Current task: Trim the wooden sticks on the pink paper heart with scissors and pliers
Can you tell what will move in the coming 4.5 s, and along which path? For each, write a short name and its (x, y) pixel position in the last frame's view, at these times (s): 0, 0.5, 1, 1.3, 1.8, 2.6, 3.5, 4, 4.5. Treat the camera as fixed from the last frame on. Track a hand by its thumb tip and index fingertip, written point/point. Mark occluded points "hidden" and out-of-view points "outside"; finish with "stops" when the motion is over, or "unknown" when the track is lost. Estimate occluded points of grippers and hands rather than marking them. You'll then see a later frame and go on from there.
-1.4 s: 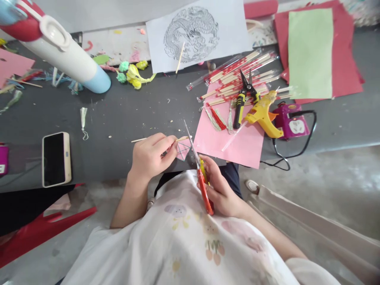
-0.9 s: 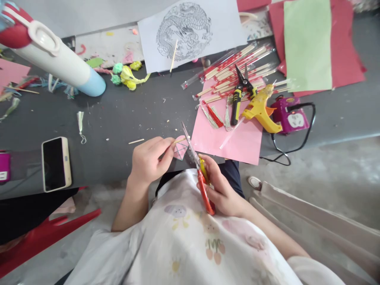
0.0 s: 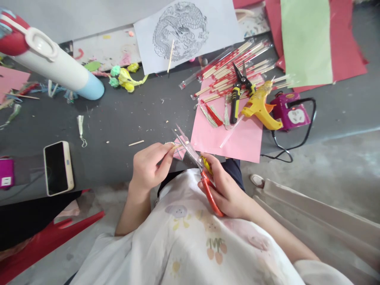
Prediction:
red and yellow scissors: (203, 170) (202, 172) (203, 170) (202, 169) (200, 158) (203, 163) (204, 166) (201, 163) (198, 163)
long wooden stick: (175, 146) (177, 145) (184, 143) (183, 143) (169, 145) (169, 152) (170, 157) (167, 152) (161, 145)
left hand: (173, 151)/(179, 150) (175, 149)/(178, 150) (181, 148)/(184, 148) (180, 148)/(182, 148) (241, 214)/(245, 198) (245, 206)/(234, 201) (254, 211)/(237, 201) (250, 215)/(234, 202) (199, 173)/(197, 177)
right hand: (201, 184)/(200, 155) (200, 182)/(196, 158) (202, 184)/(198, 159) (201, 184)/(198, 158) (212, 177)/(204, 162) (206, 164)/(198, 165) (195, 163)/(191, 169) (199, 161)/(190, 162) (198, 175)/(194, 154)

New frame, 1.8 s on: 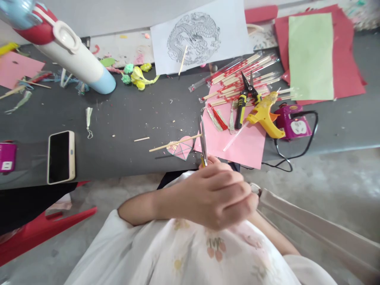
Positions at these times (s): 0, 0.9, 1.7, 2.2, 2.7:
red and yellow scissors: (205, 158) (206, 164) (207, 167) (205, 164) (203, 162)
long wooden stick: (175, 143) (174, 150) (173, 155) (172, 150) (168, 142)
left hand: (244, 213)/(248, 199) (246, 208)/(236, 203) (255, 213)/(238, 203) (251, 217)/(235, 203) (206, 171)/(203, 174)
right hand: (215, 178)/(207, 163) (210, 164)/(201, 166) (198, 163)/(193, 169) (203, 161)/(193, 162) (203, 173)/(199, 154)

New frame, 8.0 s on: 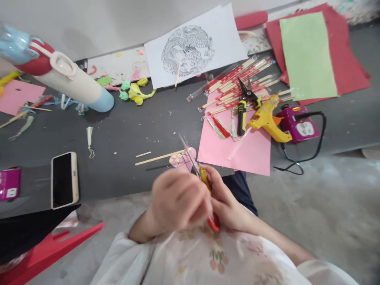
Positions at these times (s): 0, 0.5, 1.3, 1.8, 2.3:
red and yellow scissors: (201, 175) (208, 182) stops
long wooden stick: (161, 158) (166, 162) stops

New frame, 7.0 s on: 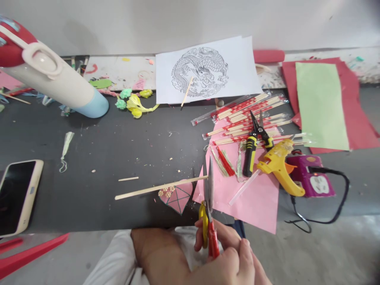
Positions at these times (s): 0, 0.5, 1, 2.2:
red and yellow scissors: hidden (215, 216) (213, 218) (217, 250)
long wooden stick: hidden (172, 182) (169, 179) (162, 221)

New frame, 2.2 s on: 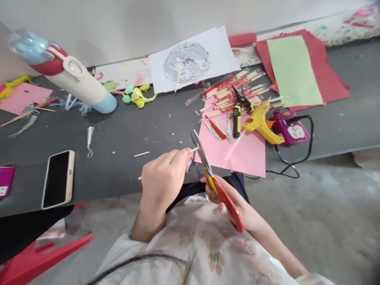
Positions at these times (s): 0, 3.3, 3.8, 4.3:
red and yellow scissors: (212, 177) hidden (204, 168) (210, 174)
long wooden stick: (170, 162) hidden hidden (167, 144)

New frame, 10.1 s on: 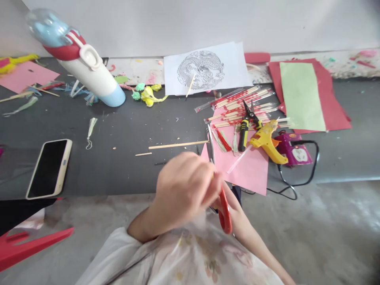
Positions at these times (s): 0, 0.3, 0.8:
long wooden stick: (178, 145) (177, 152) (176, 158)
left hand: (217, 176)/(213, 174) (196, 153)/(197, 150) (194, 157)/(196, 155)
right hand: (211, 190)/(205, 184) (215, 201)/(207, 186) (225, 210)/(206, 188)

